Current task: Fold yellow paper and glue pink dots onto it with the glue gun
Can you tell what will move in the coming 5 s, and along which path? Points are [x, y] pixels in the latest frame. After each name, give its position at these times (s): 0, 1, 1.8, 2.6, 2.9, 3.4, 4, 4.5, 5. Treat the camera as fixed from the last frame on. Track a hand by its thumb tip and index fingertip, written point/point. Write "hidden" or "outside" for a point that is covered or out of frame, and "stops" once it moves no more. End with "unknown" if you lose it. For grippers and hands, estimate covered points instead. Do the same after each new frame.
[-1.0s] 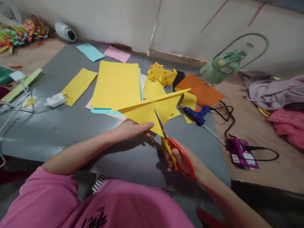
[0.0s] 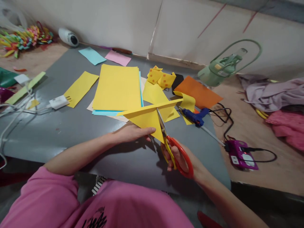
folded yellow paper triangle: [152, 118] [154, 117] [149, 132] [151, 133] [151, 134] [150, 139] stops
red and yellow handled scissors: hidden [188, 134] [191, 141] stops
left hand: [156, 129]/[151, 139] [152, 124]/[149, 126] [147, 152]/[149, 143] [145, 152]/[145, 144] [146, 150]/[146, 143] [149, 178]/[148, 147] [142, 145]/[142, 144] [144, 142]/[145, 140] [148, 147]/[146, 139]

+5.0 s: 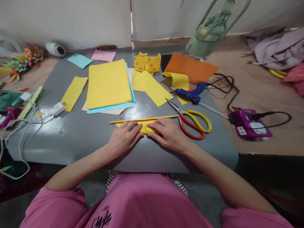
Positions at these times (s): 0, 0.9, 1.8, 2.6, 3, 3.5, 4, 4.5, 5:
right hand: [147, 133]/[146, 127] [149, 132]/[146, 127] [150, 130]/[148, 128] stops

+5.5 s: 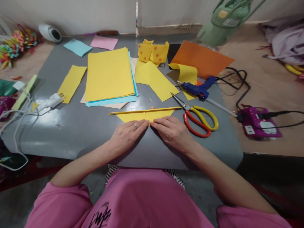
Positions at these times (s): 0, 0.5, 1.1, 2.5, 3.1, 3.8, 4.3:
left hand: [139, 128]/[147, 122] [138, 128]/[145, 124] [141, 131]/[148, 123] [143, 141]/[142, 124] [138, 122]/[137, 115] [140, 113]/[139, 114] [141, 109]/[140, 107]
right hand: [156, 126]/[149, 124] [155, 126]/[150, 124] [155, 126]/[149, 124] [145, 133]/[145, 121] [146, 129]/[145, 122] [150, 114]/[148, 114] [149, 115]/[148, 113]

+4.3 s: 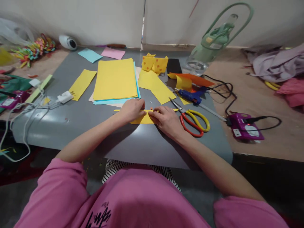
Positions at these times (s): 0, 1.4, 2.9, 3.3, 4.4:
folded yellow paper triangle: [146, 117] [143, 122] [144, 128] stops
left hand: [143, 110]/[142, 108] [142, 119]/[143, 121] [142, 118]/[145, 117] [144, 119]/[146, 117] [148, 117]/[145, 119]
right hand: [150, 115]/[149, 114] [150, 126]/[147, 127] [153, 121]/[153, 124] [153, 119]/[154, 123] [155, 122]/[155, 124]

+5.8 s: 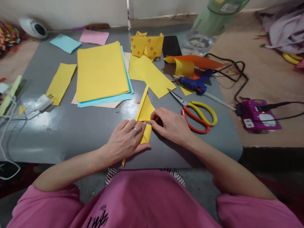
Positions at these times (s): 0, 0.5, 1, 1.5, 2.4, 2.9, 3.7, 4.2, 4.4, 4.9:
folded yellow paper triangle: [144, 123] [145, 124] [145, 123] [145, 124] [144, 126] [144, 124] [130, 120] [129, 135] [124, 130] [123, 131]
left hand: [150, 145]/[145, 123] [151, 156]/[144, 122] [150, 155]/[143, 120] [150, 156]/[143, 121] [150, 151]/[143, 121] [150, 149]/[143, 121] [110, 136]/[120, 134] [120, 147]/[126, 141] [113, 140]/[121, 136] [115, 139]/[119, 137]
right hand: [152, 120]/[152, 120] [153, 120]/[153, 120] [153, 120]/[153, 120] [157, 117]/[155, 118] [152, 127]/[145, 119] [159, 127]/[152, 120] [148, 131]/[140, 122] [135, 150]/[131, 138] [133, 140]/[130, 132] [125, 135]/[129, 132]

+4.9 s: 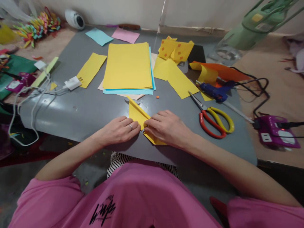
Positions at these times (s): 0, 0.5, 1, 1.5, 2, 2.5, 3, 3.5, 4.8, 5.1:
folded yellow paper triangle: [143, 122] [142, 123] [148, 128] [148, 130] [149, 130] [150, 131] [150, 126] stops
left hand: [136, 128]/[137, 127] [134, 124]/[135, 124] [136, 123]/[137, 124] [136, 125]/[137, 123] [133, 125]/[139, 124] [132, 127]/[141, 124] [139, 126]/[138, 123] [144, 123]/[141, 125] [139, 119]/[138, 122] [138, 124]/[144, 120]
right hand: [145, 126]/[146, 125] [141, 122]/[143, 125] [145, 120]/[143, 122] [142, 121]/[143, 123] [143, 121]/[144, 124] [142, 121]/[144, 123] [152, 117]/[150, 119] [155, 123]/[151, 124] [153, 129]/[148, 126] [154, 129]/[148, 125]

